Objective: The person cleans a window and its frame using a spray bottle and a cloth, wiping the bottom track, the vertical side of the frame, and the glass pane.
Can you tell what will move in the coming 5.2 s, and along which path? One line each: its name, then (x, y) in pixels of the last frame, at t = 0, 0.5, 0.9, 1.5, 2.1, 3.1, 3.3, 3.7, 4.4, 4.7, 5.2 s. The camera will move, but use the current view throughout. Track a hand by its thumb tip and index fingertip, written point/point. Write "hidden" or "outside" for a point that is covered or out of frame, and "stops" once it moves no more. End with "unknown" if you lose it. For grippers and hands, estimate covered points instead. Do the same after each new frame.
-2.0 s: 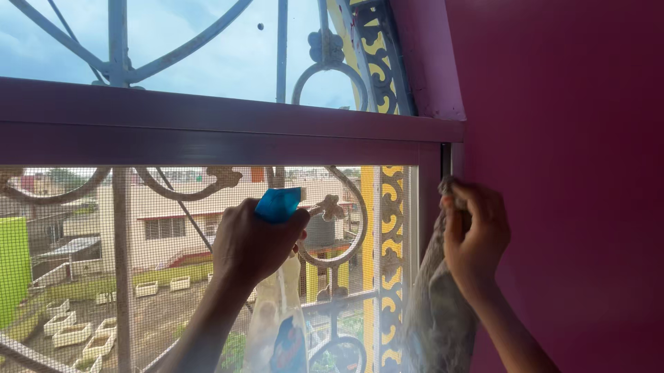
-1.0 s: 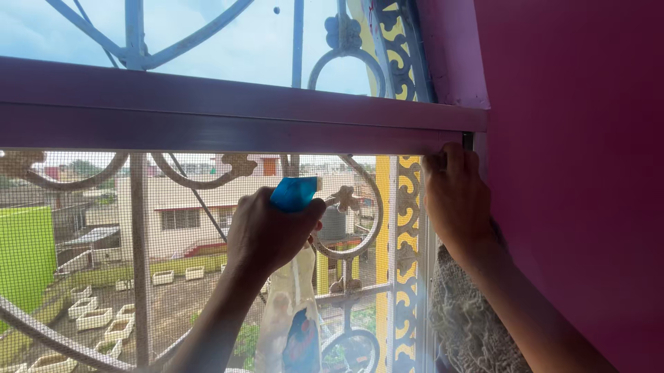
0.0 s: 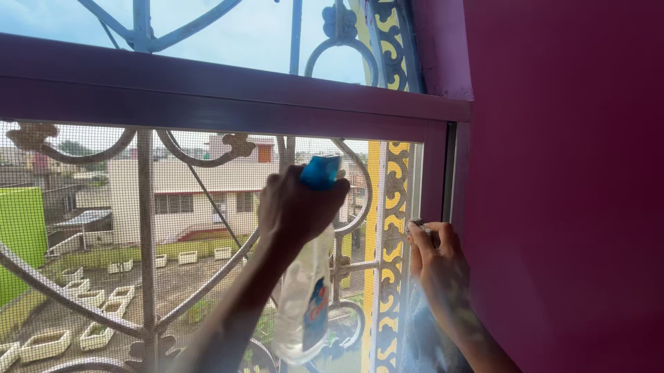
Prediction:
clear spray bottle with blue nozzle: (309, 263) (269, 262) (276, 259) (277, 259) (269, 259) (265, 267) (261, 272) (269, 269) (219, 273) (213, 271) (207, 279)
grey loosely woven cloth: (427, 316) (430, 268) (405, 291) (411, 259) (384, 254) (407, 293) (410, 307) (412, 311) (387, 287) (329, 266) (367, 263)
left hand: (339, 185)/(321, 203) (289, 178)/(283, 203) (294, 177)/(286, 200) (294, 177)/(289, 202) (281, 173)/(278, 193) (281, 180)/(276, 202) (301, 190)/(284, 210) (314, 187)/(287, 202) (230, 186)/(232, 206) (225, 183)/(227, 200) (223, 189)/(223, 204)
right hand: (411, 241)/(412, 224) (411, 155)/(410, 141) (400, 219)/(407, 200) (408, 150)/(414, 147) (390, 157)/(400, 140) (394, 203)/(398, 182) (393, 224)/(396, 201) (393, 230)/(399, 207) (391, 197)/(402, 184) (327, 168)/(333, 150) (345, 177)/(343, 178)

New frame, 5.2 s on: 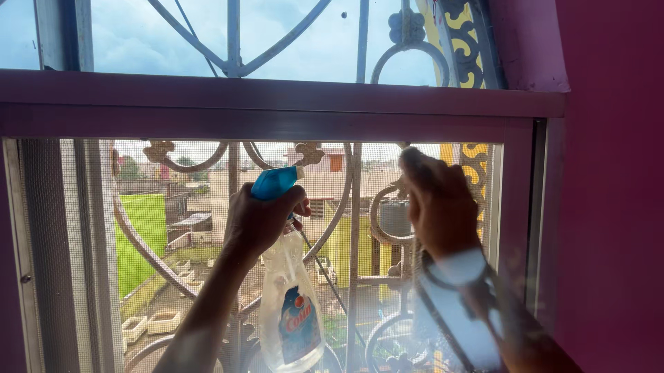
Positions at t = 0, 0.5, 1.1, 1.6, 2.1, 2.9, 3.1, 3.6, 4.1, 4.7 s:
clear spray bottle with blue nozzle: (285, 273) (293, 269) (292, 271) (296, 273) (298, 273) (337, 283) (350, 268) (247, 284) (191, 306) (193, 305)
grey loosely woven cloth: (434, 271) (456, 267) (429, 270) (482, 273) (399, 273) (485, 284) (487, 284) (489, 294) (410, 277) (385, 284)
left hand: (300, 194)/(300, 207) (305, 193)/(305, 208) (303, 194)/(303, 208) (306, 196)/(308, 209) (305, 196)/(307, 206) (369, 202)/(355, 221) (382, 193)/(368, 211) (279, 199)/(258, 214) (210, 223)/(217, 239) (213, 219)/(215, 237)
right hand: (412, 185)/(409, 185) (453, 166)/(453, 154) (410, 178)/(406, 155) (478, 170)/(480, 151) (354, 192)/(347, 173) (476, 197)/(474, 178) (476, 201)/(475, 179) (477, 200)/(476, 180) (422, 180)/(432, 171) (378, 183)/(373, 164)

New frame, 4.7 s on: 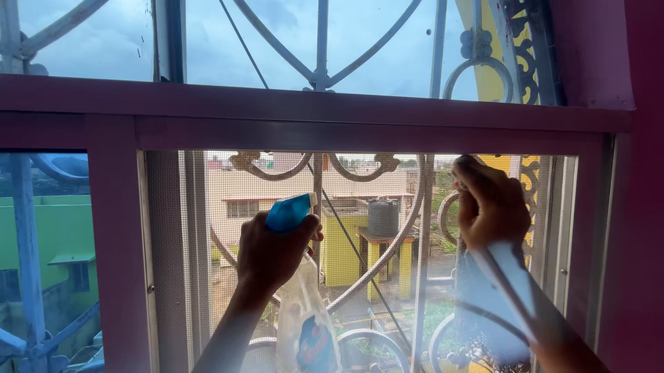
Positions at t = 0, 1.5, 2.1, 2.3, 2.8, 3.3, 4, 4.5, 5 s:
clear spray bottle with blue nozzle: (301, 297) (404, 274) (406, 270) (403, 269) (410, 268) stops
grey loosely woven cloth: (477, 275) (541, 288) (528, 271) (526, 270) (526, 241) (528, 241) (501, 262) (514, 267) (473, 202)
left hand: (312, 219)/(311, 235) (414, 204)/(411, 220) (412, 202)/(408, 215) (410, 202)/(406, 215) (415, 202)/(412, 213) (415, 201)/(413, 216) (418, 202)/(413, 218) (418, 205)/(412, 220) (420, 200)/(409, 216)
right hand: (462, 183)/(460, 165) (530, 219)/(532, 202) (516, 212)/(519, 193) (508, 214)/(523, 192) (519, 172)/(529, 153) (526, 211)/(542, 164) (500, 240)/(504, 203) (537, 268)/(527, 221) (507, 186)/(516, 149)

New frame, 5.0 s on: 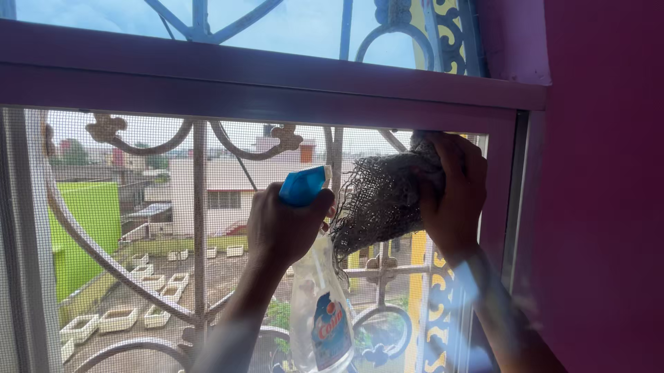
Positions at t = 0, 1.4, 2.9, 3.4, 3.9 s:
clear spray bottle with blue nozzle: (315, 275) (304, 275) (174, 305) (157, 308) (164, 307)
grey loosely woven cloth: (389, 197) (372, 229) (253, 215) (311, 223) (378, 214)
left hand: (327, 193)/(316, 212) (322, 192)/(317, 207) (196, 212)/(182, 232) (180, 205)/(180, 226) (185, 209)/(178, 237)
right hand: (429, 180)/(434, 136) (402, 224)/(397, 181) (292, 195)/(296, 149) (349, 208)/(327, 164) (416, 208)/(408, 159)

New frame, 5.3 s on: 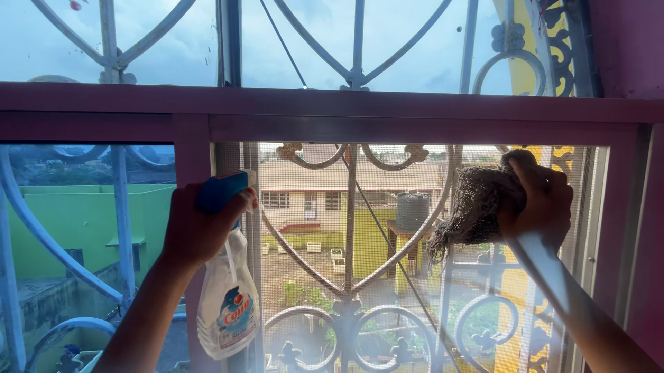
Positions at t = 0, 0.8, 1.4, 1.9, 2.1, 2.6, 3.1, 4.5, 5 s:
clear spray bottle with blue nozzle: (226, 267) (225, 281) (228, 278) (221, 282) (222, 280) (201, 286) (201, 281) (214, 283) (209, 284)
grey loosely woven cloth: (483, 203) (306, 217) (267, 213) (264, 214) (263, 214) (244, 243) (232, 196) (258, 242) (254, 201)
left hand: (246, 193)/(250, 191) (233, 206)/(240, 203) (235, 202)/(241, 201) (230, 202)/(236, 210) (230, 202)/(234, 211) (226, 205)/(231, 206) (224, 203)/(228, 199) (234, 204)/(233, 213) (233, 209)/(231, 205)
right hand: (509, 201)/(515, 162) (330, 198)/(327, 165) (285, 198)/(275, 162) (281, 198)/(276, 166) (276, 198)/(273, 166) (255, 239)/(240, 206) (227, 187)/(223, 161) (258, 231)/(258, 208) (266, 185)/(260, 156)

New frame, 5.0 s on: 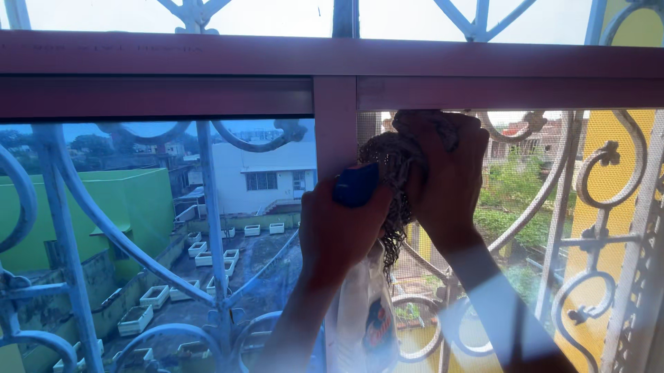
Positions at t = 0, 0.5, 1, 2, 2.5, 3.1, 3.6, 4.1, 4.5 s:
clear spray bottle with blue nozzle: (360, 278) (361, 279) (358, 282) (368, 277) (362, 283) (360, 280) (387, 280) (395, 268) (373, 269)
grey loosely woven cloth: (400, 176) (406, 234) (406, 184) (415, 179) (428, 219) (440, 214) (444, 237) (448, 239) (450, 219)
left hand: (384, 187)/(364, 182) (382, 187)/(360, 196) (380, 189)/(369, 184) (380, 188)/(374, 197) (376, 193)/(371, 190) (369, 187)/(367, 184) (423, 188)/(388, 173) (426, 179)/(401, 164) (390, 179)/(379, 175)
right hand: (415, 155)/(412, 118) (423, 233)/(416, 196) (425, 171)/(431, 130) (442, 156)/(445, 123) (453, 195)/(451, 164) (470, 193)/(469, 157) (459, 226)/(459, 190) (463, 229)/(463, 193) (469, 191)/(470, 159)

